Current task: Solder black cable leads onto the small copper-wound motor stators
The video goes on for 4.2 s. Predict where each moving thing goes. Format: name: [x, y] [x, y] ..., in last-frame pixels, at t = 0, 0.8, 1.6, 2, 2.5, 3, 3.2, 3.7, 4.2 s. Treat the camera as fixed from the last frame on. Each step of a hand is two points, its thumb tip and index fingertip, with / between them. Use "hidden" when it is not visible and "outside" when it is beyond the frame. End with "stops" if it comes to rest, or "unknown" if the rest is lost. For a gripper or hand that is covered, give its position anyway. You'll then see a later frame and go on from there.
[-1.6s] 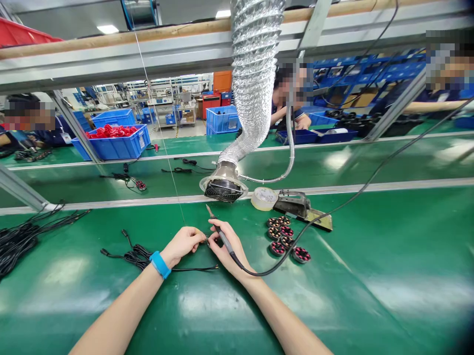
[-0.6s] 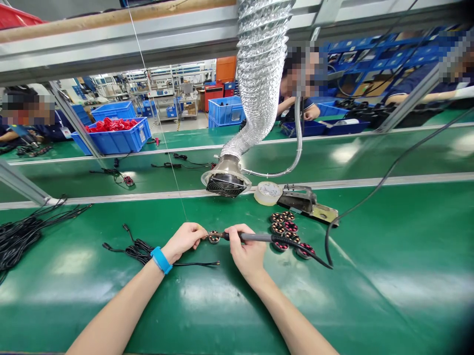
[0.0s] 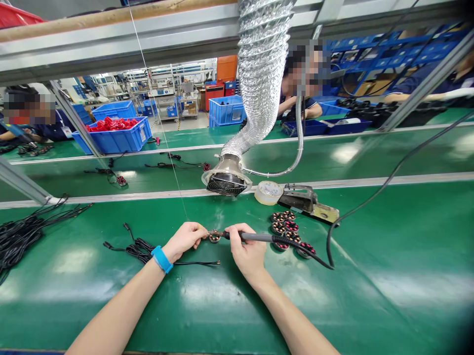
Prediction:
soldering iron: [250, 237] [250, 236] [248, 236] [227, 236] [220, 239] [222, 239] [222, 240] [224, 240] [228, 236]
right hand: [232, 226]/[226, 233] [232, 227]/[226, 233] [230, 225]/[224, 227] [217, 230]/[210, 216] [214, 234]/[204, 221] [215, 236]/[206, 221] [214, 237]/[205, 223] [218, 238]/[208, 222] [217, 237]/[215, 220]

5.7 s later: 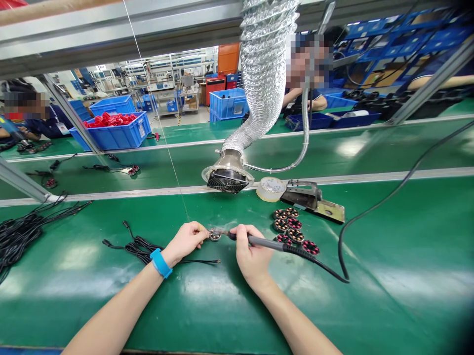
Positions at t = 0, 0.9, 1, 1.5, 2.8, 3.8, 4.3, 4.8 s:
soldering iron: [256, 241] [224, 234] [222, 233] [221, 233] [239, 230] [248, 255] [252, 245] [242, 237]
copper-wound motor stator: [216, 235] [214, 231] [213, 231] [211, 230] [204, 212] [203, 215] [204, 208] [204, 208]
copper-wound motor stator: [282, 241] [282, 241] [282, 241] [282, 241] [282, 241] [237, 245] [237, 239] [228, 233]
bundled black cable: [141, 244] [140, 244] [138, 245] [141, 243] [139, 237] [156, 247] [137, 214] [139, 211]
thin solder wire: [173, 168] [164, 164] [165, 163] [164, 162] [170, 151] [152, 174] [146, 160] [174, 161]
left hand: [211, 233]/[208, 238] [207, 230]/[203, 236] [206, 230]/[201, 236] [207, 231]/[203, 234] [209, 211]/[200, 216] [138, 254]/[144, 257] [126, 209]/[134, 205] [207, 223]/[209, 232]
right hand: [240, 226]/[230, 234] [214, 236]/[208, 217] [214, 236]/[208, 217] [213, 237]/[206, 218] [233, 224]/[226, 209] [238, 248]/[233, 233] [244, 249]/[240, 226] [229, 237]/[230, 216]

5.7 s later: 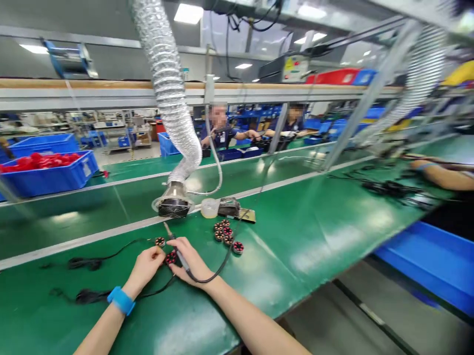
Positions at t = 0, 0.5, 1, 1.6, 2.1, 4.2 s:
copper-wound motor stator: [171, 258] [176, 250] [178, 251] [177, 258] [176, 260] [177, 251]
bundled black cable: [92, 296] hidden hidden [102, 289] [98, 290] hidden
right hand: [175, 266]/[168, 244] [170, 259]/[169, 234] [172, 261]/[171, 238] [176, 265]/[171, 247] [176, 266]/[170, 248] [171, 263]/[171, 238]

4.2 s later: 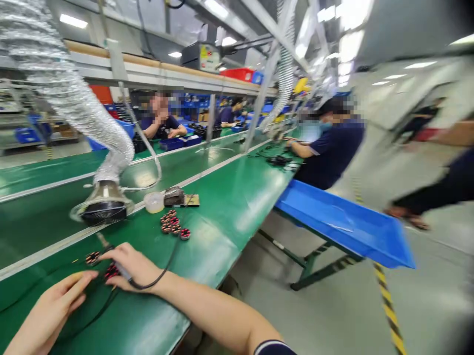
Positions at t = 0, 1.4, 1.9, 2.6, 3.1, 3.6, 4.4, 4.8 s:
soldering iron: [121, 268] [119, 274] [118, 274] [111, 279] [113, 281] [140, 254] [139, 258] [139, 257]
copper-wound motor stator: [113, 271] [105, 294] [105, 294] hidden hidden [110, 287] stops
thin solder wire: hidden outside outside outside outside [1, 244] [5, 246] [5, 246]
left hand: [96, 277]/[96, 278] [96, 296]/[99, 299] [89, 291]/[94, 293] [95, 291]/[96, 301] [94, 290]/[95, 298] [98, 286]/[100, 290] stops
right hand: [105, 289]/[101, 260] [100, 289]/[99, 268] [94, 285]/[95, 265] [96, 283]/[87, 273] [100, 285]/[87, 275] [125, 252]/[121, 265] [120, 258]/[116, 272] [122, 257]/[117, 271]

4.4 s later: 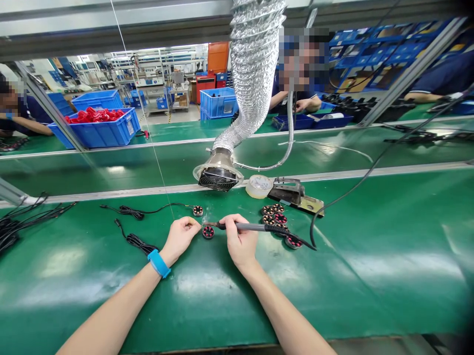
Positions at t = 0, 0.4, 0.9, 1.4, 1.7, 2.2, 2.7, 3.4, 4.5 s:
soldering iron: [246, 227] [246, 226] [226, 229] [215, 229] [215, 229] [221, 228] [219, 229] [249, 229] [248, 229]
right hand: [229, 217]/[221, 226] [230, 217]/[222, 225] [213, 220]/[206, 215] [206, 225]/[198, 213] [208, 225]/[199, 213] [210, 230]/[203, 212] [209, 230]/[202, 212] [232, 217]/[225, 227] [232, 216]/[225, 226]

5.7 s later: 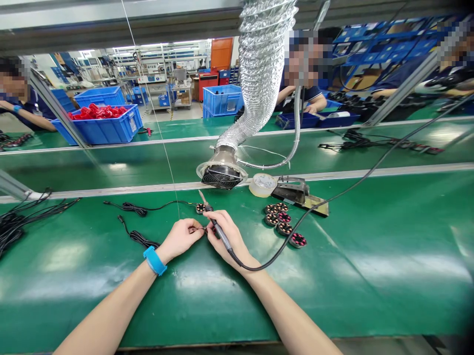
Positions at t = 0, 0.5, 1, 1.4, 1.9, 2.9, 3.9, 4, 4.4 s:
soldering iron: [218, 230] [216, 232] [216, 233] [218, 233] [222, 230] [225, 227] [249, 239] [251, 237] [250, 233]
right hand: [211, 228]/[202, 215] [211, 231]/[200, 217] [212, 233]/[200, 218] [212, 232]/[202, 216] [214, 231]/[208, 214] [211, 226]/[211, 211] [233, 224]/[222, 233] [234, 224]/[224, 232] [233, 220]/[224, 229]

